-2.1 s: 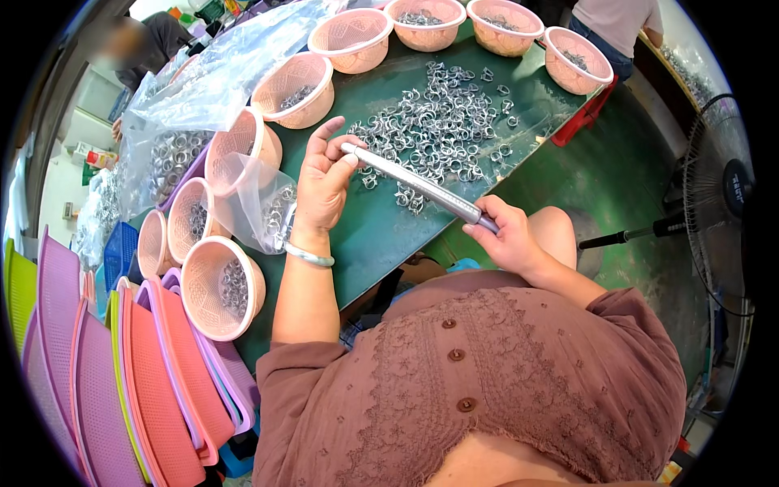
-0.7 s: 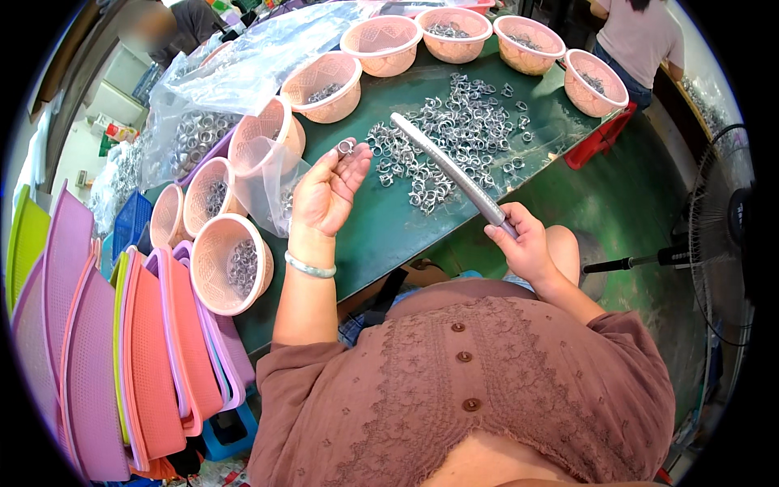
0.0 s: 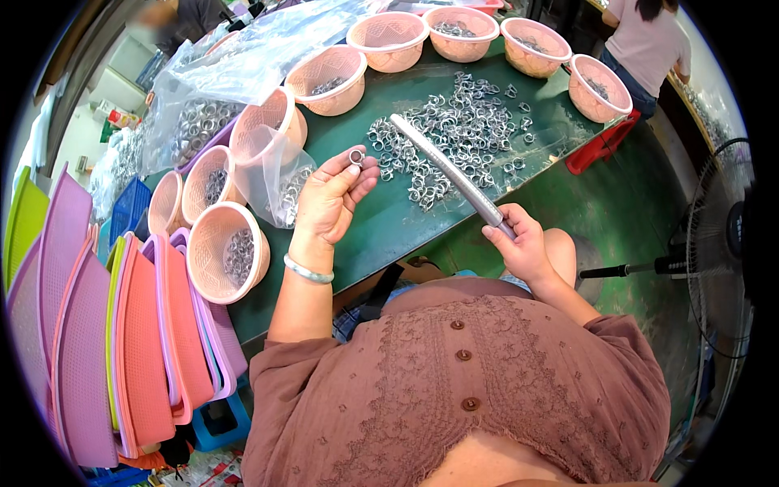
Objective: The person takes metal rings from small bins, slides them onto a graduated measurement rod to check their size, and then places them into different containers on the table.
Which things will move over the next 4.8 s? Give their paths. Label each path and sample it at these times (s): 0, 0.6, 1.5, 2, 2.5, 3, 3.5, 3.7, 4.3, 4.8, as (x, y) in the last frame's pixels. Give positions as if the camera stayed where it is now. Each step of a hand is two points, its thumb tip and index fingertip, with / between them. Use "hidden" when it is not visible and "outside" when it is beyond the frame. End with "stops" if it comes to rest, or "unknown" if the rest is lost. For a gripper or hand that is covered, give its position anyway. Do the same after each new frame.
silver metal ring: (357, 156) (346, 156) (357, 166) (354, 170) (367, 175) (369, 179) (368, 185) (366, 187) (355, 189) (357, 230)
left hand: (355, 167)/(361, 150) (338, 166)/(346, 161) (346, 170)/(352, 154) (341, 173)/(357, 157) (356, 181)/(362, 164) (363, 185)/(358, 158) (368, 196)/(347, 165) (365, 198)/(347, 166) (358, 202)/(338, 166) (359, 238)/(357, 213)

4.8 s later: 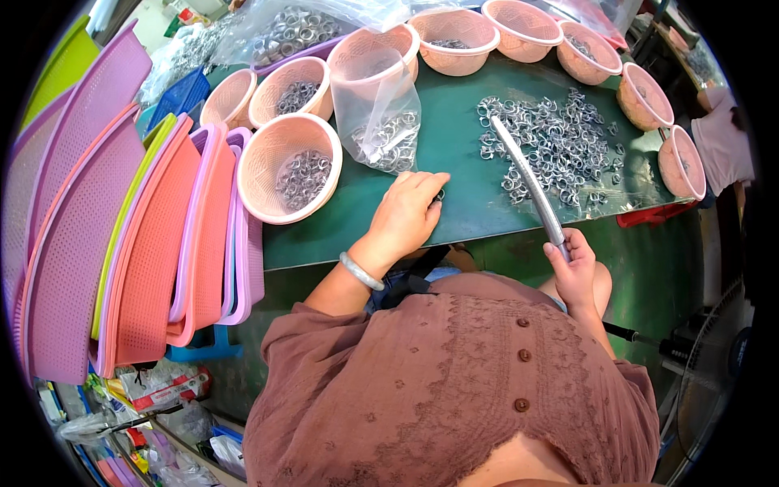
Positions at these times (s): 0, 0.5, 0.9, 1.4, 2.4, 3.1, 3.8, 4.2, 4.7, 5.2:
graduated metal ring sizing rod: (534, 186) (533, 189) (532, 191) (495, 219) (488, 226) (488, 226) (493, 221) (489, 220) (504, 208) (510, 205)
silver metal ring: (439, 195) (438, 197) (440, 195) (425, 159) (434, 190) (432, 185) (448, 192) (446, 190) (422, 159) (419, 163)
left hand: (438, 204)/(447, 178) (435, 211)/(426, 182) (432, 202)/(434, 193) (417, 166)/(421, 159) (433, 199)/(437, 179) (431, 192)/(435, 176) (448, 205)/(452, 184) (441, 196)/(447, 182) (415, 166)/(429, 151) (416, 174)/(425, 155)
right hand: (547, 246)/(553, 239) (546, 247)/(552, 240) (547, 247)/(552, 240) (532, 272)/(539, 260) (531, 272)/(540, 258) (532, 274)/(540, 260) (539, 265)/(548, 254) (534, 262)/(543, 250) stops

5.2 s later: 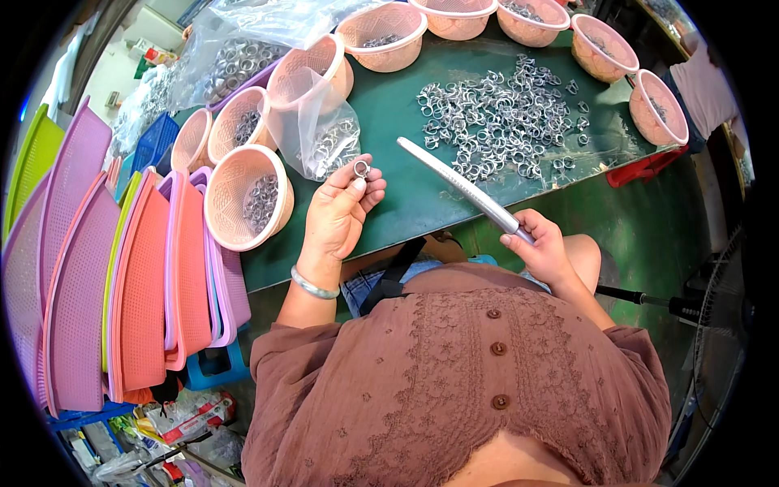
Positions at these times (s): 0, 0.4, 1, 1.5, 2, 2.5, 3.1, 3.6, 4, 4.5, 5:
silver metal ring: (360, 168) (358, 169) (379, 194) (375, 195) (375, 195) (375, 195) (375, 195) (375, 195) (375, 195) (375, 195) (383, 197)
left hand: (359, 180)/(367, 159) (357, 181)/(361, 169) (376, 199)/(377, 192) (249, 181)/(245, 171) (250, 201)/(253, 192) (257, 201)/(248, 194) (254, 182)/(251, 166) (247, 193)/(246, 173) (339, 196)/(335, 179) (365, 199)/(365, 194) (384, 206)/(376, 194)

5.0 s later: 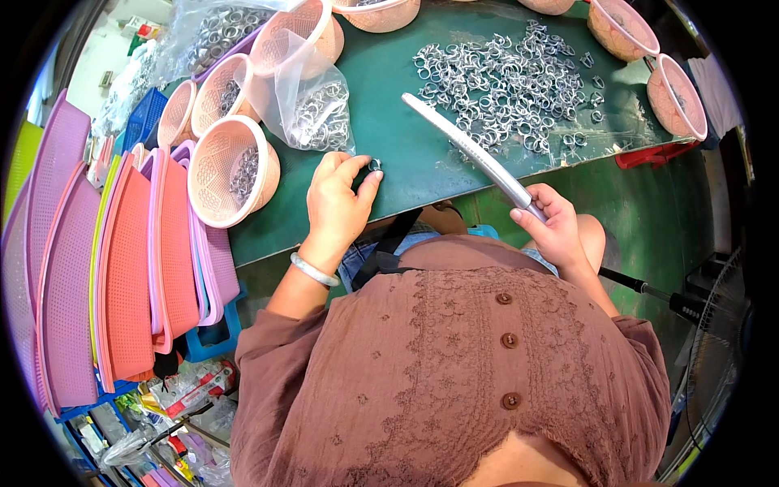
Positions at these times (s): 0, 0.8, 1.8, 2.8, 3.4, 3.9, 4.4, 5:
graduated metal ring sizing rod: (480, 155) (480, 155) (484, 151) (483, 151) (484, 152) (507, 132) (514, 128) (507, 131)
silver metal ring: (374, 166) (346, 148) (219, 158) (235, 152) (233, 152) (219, 157) hidden hidden
left hand: (375, 176)/(366, 163) (331, 151)/(340, 140) (213, 159)/(216, 148) (232, 160)/(230, 140) (233, 159)/(228, 140) (217, 162)/(215, 146) (410, 111)/(407, 96) (405, 82)/(410, 79)
right hand: (514, 212)/(518, 202) (514, 213)/(518, 202) (518, 210)/(522, 200) (517, 210)/(521, 200) (518, 210)/(522, 200) (528, 201)/(531, 191) stops

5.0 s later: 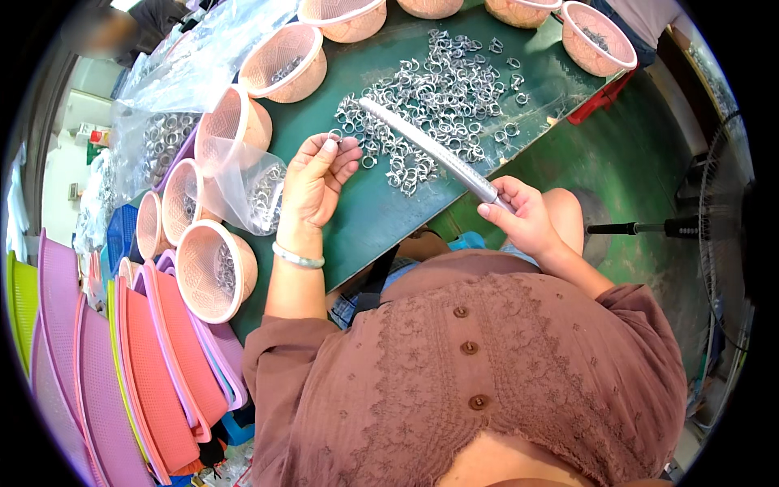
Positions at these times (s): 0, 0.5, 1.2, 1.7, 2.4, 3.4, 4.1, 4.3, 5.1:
graduated metal ring sizing rod: (439, 152) (419, 170) (412, 171) (415, 171) (425, 154) (413, 173) stops
silver metal ring: (335, 136) (335, 136) (357, 153) (277, 154) hidden hidden hidden hidden hidden
silver metal ring: hidden hidden hidden hidden hidden (309, 144) (327, 149) (332, 153) (344, 164)
left hand: (333, 144)/(336, 139) (326, 141)/(335, 123) (349, 162)/(357, 141) (283, 161)/(276, 144) (344, 160)/(335, 147) (305, 147)/(313, 149) (316, 150)/(332, 133) (326, 157)/(337, 138) (341, 176)/(349, 152)
right hand: (482, 209)/(482, 196) (470, 219)/(473, 206) (469, 213)/(474, 196) (471, 214)/(476, 198) (475, 207)/(481, 192) (467, 216)/(473, 202) stops

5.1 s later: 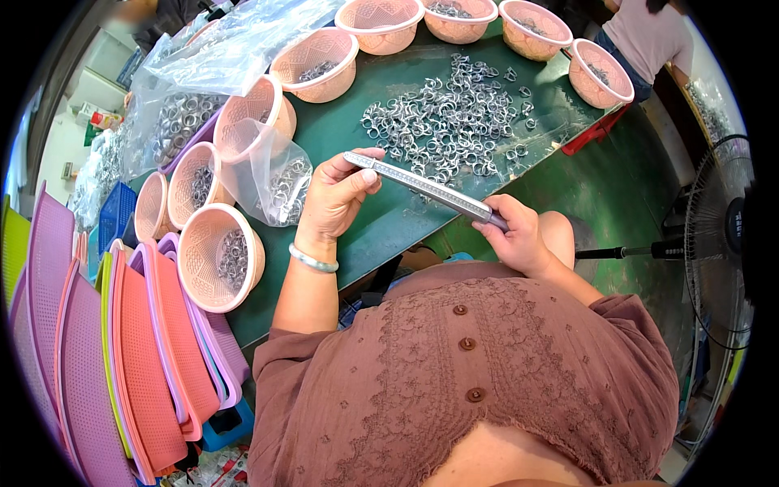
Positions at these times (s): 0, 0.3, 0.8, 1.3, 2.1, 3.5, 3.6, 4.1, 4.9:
graduated metal ring sizing rod: (428, 187) (425, 187) (428, 185) (452, 161) (446, 165) (445, 174) (444, 172) (440, 167) (469, 185)
silver metal ring: (371, 164) (372, 165) (145, 183) hidden hidden hidden hidden hidden hidden
silver metal ring: hidden hidden hidden hidden (358, 146) (373, 133) (374, 134) (375, 141) (428, 145)
left hand: (368, 175)/(377, 153) (371, 172)/(378, 155) (159, 171)/(136, 163) (377, 152)/(368, 141) (349, 146)/(354, 141) (382, 141)/(390, 135) (383, 142)/(390, 138) (382, 141)/(387, 145) (436, 147)/(439, 147)
right hand: (480, 225)/(486, 210) (479, 225)/(485, 210) (480, 224)/(484, 209) (489, 215)/(496, 203) (481, 215)/(488, 206) (481, 219)/(486, 210) (482, 219)/(486, 210) (478, 208)/(482, 201) (500, 230)/(505, 220)

